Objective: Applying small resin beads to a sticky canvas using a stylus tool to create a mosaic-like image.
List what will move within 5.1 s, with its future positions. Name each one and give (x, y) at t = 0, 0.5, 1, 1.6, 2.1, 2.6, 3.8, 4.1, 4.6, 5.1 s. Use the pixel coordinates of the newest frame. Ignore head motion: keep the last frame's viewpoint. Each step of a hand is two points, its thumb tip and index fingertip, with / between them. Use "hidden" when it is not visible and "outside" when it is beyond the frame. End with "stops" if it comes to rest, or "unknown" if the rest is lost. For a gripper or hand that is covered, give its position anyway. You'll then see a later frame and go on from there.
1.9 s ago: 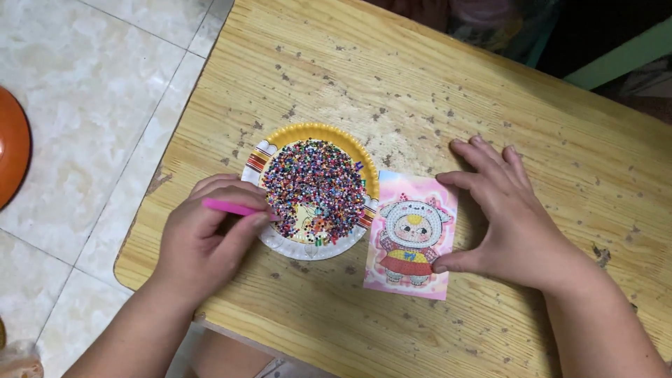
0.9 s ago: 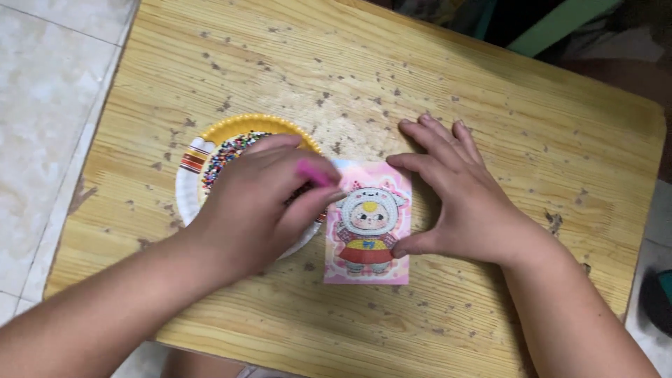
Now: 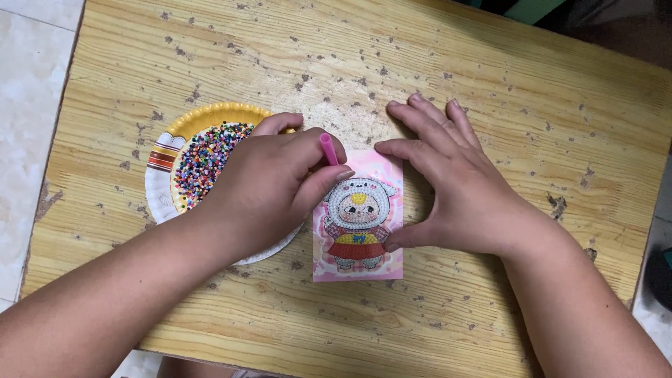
pink stylus pen: (331, 153) (330, 152) (329, 154) (329, 155) (253, 128) (236, 173) (205, 149) (179, 126) (199, 348) hidden
left hand: (348, 174)/(338, 169) (349, 169)/(340, 168) (348, 170)/(338, 173) (349, 170)/(336, 175) (296, 152)/(292, 144) (254, 188)/(240, 208) (231, 173)/(220, 174) (209, 138)/(202, 147) (231, 194)/(233, 214) (202, 104)/(211, 132)

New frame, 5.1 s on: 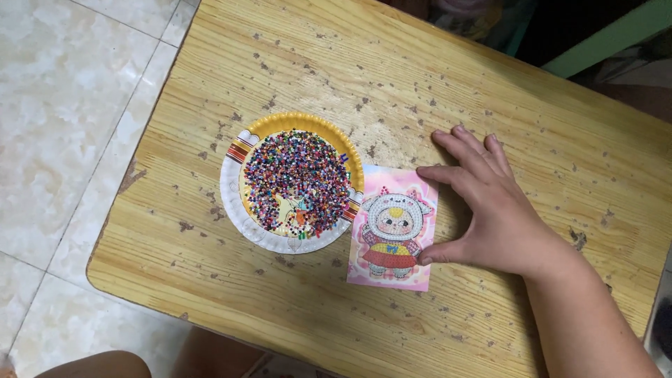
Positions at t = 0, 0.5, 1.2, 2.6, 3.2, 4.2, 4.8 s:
pink stylus pen: hidden hidden (220, 197) (379, 175) stops
left hand: (314, 120)/(313, 142) (347, 105)/(345, 125) (242, 196)/(243, 203) (394, 187)/(385, 182) stops

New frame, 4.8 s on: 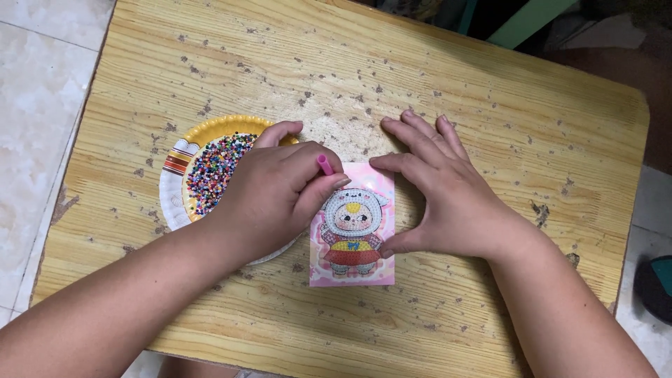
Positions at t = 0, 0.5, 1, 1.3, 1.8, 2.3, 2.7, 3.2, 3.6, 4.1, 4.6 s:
pink stylus pen: (327, 167) (327, 168) (322, 169) (325, 170) (326, 168) (327, 165) (324, 163) (244, 127) (250, 202) (238, 213) (207, 172)
left hand: (343, 177)/(332, 180) (343, 176)/(331, 181) (340, 179)/(333, 177) (342, 179)/(331, 182) (343, 177)/(332, 180) (342, 174)/(330, 177) (343, 175)/(332, 176) (264, 128)/(266, 160) (258, 222)/(246, 223) (249, 232)/(234, 241) (223, 192)/(230, 193)

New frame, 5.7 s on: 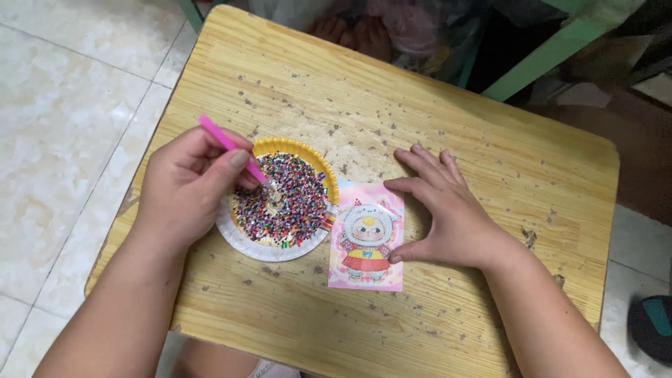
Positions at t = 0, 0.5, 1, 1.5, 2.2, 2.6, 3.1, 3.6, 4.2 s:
pink stylus pen: (233, 150) (257, 158) (234, 144) (262, 167) (269, 181) (277, 179) (266, 174) (265, 181) (272, 182)
left hand: (244, 153)/(249, 146) (270, 168)/(269, 160) (249, 150)/(243, 151) (275, 175)/(273, 176) (281, 184)/(289, 188) (288, 184)/(289, 187) (282, 191)/(281, 180) (278, 183)/(286, 192) (287, 187)/(290, 197)

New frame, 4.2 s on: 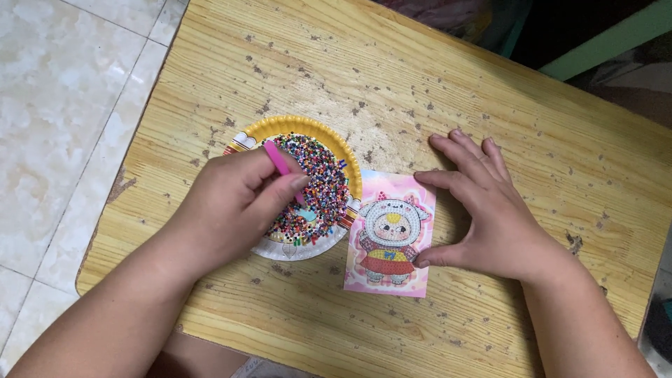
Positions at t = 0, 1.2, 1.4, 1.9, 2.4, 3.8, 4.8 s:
pink stylus pen: (285, 172) (279, 180) (264, 162) (249, 149) (236, 143) (264, 154) (415, 173)
left hand: (302, 179)/(305, 190) (298, 192)/(300, 195) (283, 172)/(286, 178) (268, 155)/(268, 173) (251, 141)/(256, 167) (282, 158)/(286, 168) (423, 193)/(418, 189)

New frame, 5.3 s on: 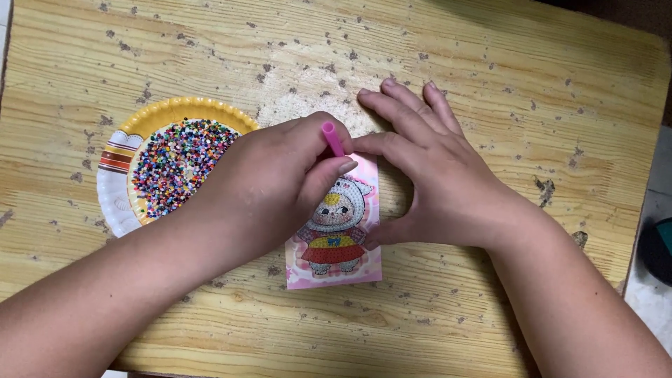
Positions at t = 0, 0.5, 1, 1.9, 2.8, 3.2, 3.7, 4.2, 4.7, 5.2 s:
pink stylus pen: (335, 142) (337, 140) (338, 141) (62, 192) (107, 198) (106, 197) (147, 235) (101, 217) (128, 214) (102, 213)
left hand: (348, 166)/(341, 159) (347, 164)/(343, 158) (348, 166)/(342, 157) (98, 194)/(104, 179) (141, 200)/(145, 191) (135, 202)/(144, 194) (163, 255)/(180, 262) (125, 217)/(141, 209) (155, 215)/(158, 208) (137, 217)/(143, 209)

